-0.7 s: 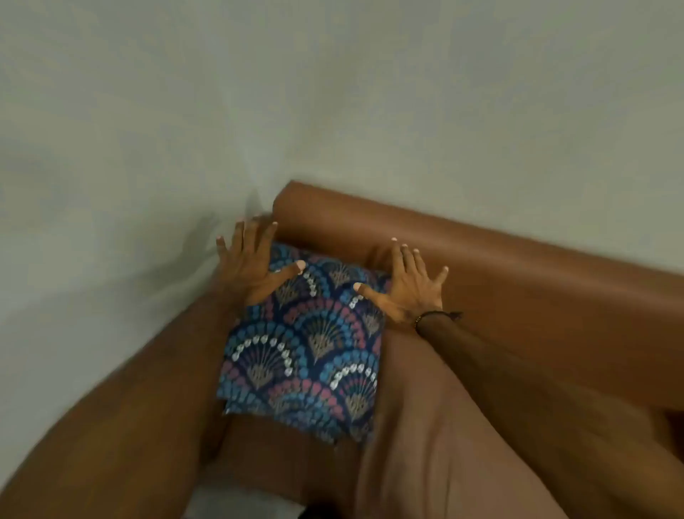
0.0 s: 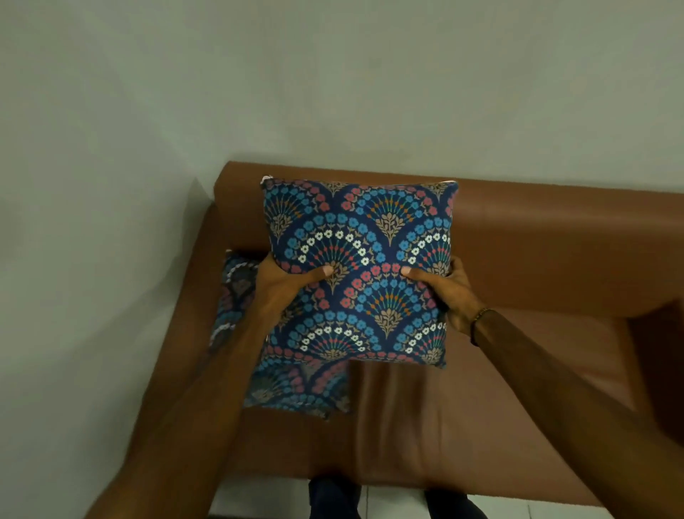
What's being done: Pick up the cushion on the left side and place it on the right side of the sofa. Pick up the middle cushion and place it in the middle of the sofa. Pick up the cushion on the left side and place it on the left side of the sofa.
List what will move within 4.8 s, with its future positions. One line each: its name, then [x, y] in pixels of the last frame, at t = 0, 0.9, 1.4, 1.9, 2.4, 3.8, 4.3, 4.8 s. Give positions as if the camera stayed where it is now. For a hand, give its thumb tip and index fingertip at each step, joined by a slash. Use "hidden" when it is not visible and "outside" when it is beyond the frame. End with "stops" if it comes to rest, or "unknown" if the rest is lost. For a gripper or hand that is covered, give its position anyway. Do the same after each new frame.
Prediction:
blue fan-patterned cushion: [358, 270] [679, 307] [504, 326] stops
blue fan-patterned cushion: [286, 369] [286, 369] [286, 369] [285, 337] [304, 327] [461, 301] stops
blue fan-patterned cushion: hidden hidden hidden hidden hidden [294, 335] [280, 273] [280, 274]
left hand: [339, 271]/[304, 246] [612, 328]/[571, 291] unknown
right hand: [410, 270]/[437, 260] [662, 324]/[676, 306] unknown

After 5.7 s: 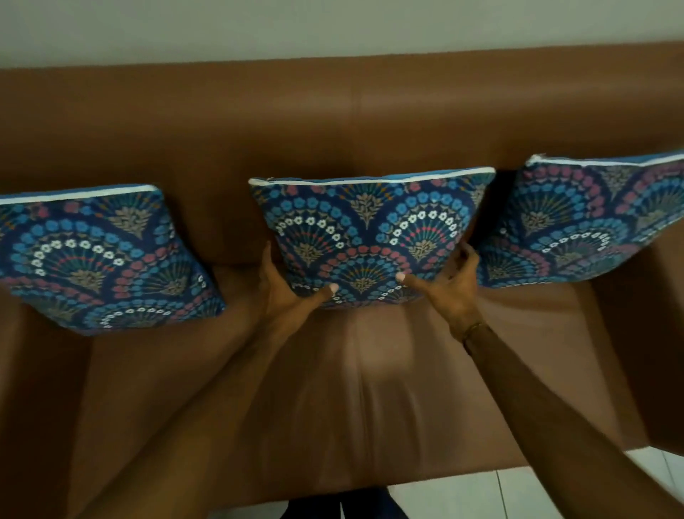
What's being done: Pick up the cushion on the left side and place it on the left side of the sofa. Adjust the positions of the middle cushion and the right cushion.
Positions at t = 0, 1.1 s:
blue fan-patterned cushion: [582, 222] [628, 218]
left hand: [337, 286]/[273, 242] [499, 276]/[477, 232]
right hand: [398, 274]/[451, 243] [557, 255]/[614, 235]

